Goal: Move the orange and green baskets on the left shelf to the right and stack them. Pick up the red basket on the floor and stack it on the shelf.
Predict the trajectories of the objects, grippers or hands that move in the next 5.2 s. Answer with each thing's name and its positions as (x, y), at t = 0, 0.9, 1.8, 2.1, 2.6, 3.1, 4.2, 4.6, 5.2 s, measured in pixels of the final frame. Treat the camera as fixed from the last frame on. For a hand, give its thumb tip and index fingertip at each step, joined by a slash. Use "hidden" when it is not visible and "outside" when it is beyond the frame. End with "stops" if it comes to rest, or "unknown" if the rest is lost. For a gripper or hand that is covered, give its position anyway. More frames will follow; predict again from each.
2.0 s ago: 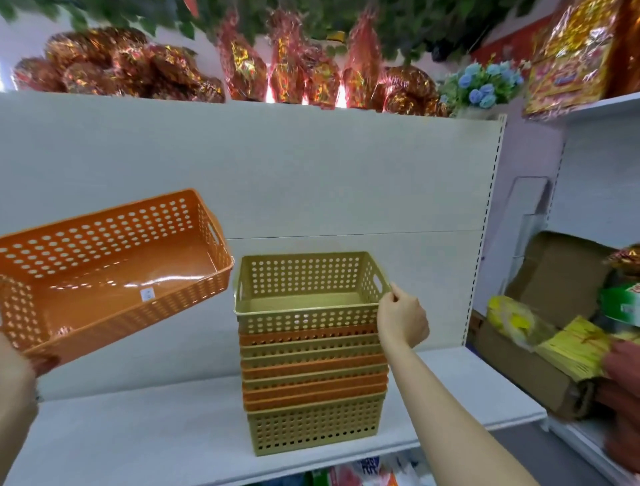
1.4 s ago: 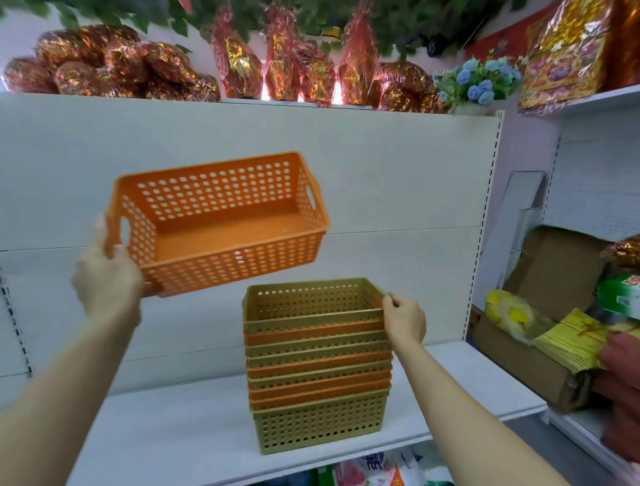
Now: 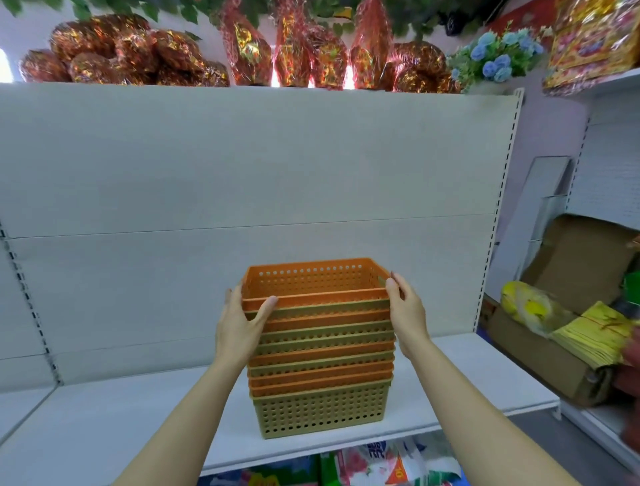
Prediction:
left hand: (277, 290)/(248, 275) outside unknown
right hand: (392, 277)/(392, 271) (244, 464)/(253, 431) outside outside outside outside outside outside outside

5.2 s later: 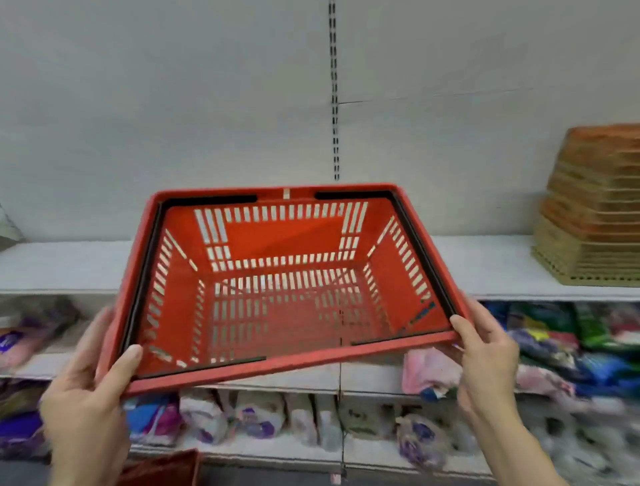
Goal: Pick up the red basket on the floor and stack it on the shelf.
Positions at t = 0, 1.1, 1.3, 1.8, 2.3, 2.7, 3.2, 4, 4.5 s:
red shopping basket with black handles: (285, 286) (474, 223) (476, 221) (475, 242) stops
red shopping basket with faded rim: (160, 471) (160, 471) (160, 471) (160, 471) (160, 471) (160, 471) (160, 471) outside outside
left hand: (137, 336)/(110, 305) (400, 191)/(364, 193) (396, 226)/(370, 202) (340, 314)/(308, 287) outside/(182, 480) outside outside outside outside
right hand: (451, 318)/(456, 291) (612, 193)/(600, 200) (581, 205)/(599, 194) (414, 298)/(421, 273) (271, 427)/(274, 401) outside/(210, 474) outside outside outside

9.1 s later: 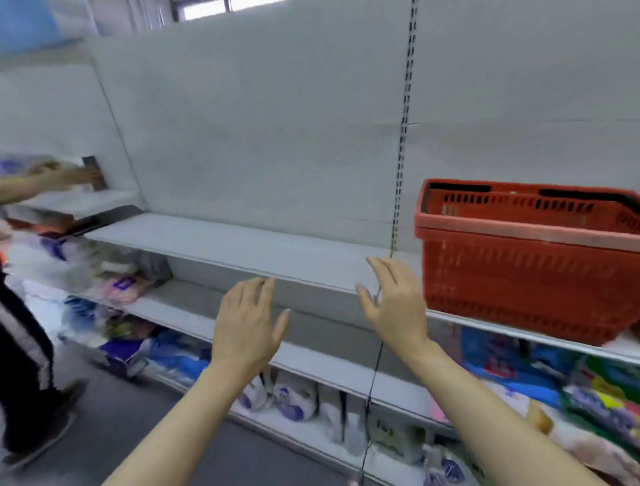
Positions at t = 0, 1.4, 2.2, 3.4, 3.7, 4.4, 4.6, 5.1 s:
red shopping basket with black handles: outside outside outside (108, 347) (158, 273) (451, 56) (512, 95) (504, 183)
left hand: (282, 313)/(263, 291) outside outside outside outside (297, 105)/(293, 69) (375, 104)/(370, 74) (415, 149)/(420, 132)
right hand: (361, 284)/(369, 261) outside outside/(113, 476) (166, 338)/(177, 317) (221, 285)/(233, 264) outside outside outside

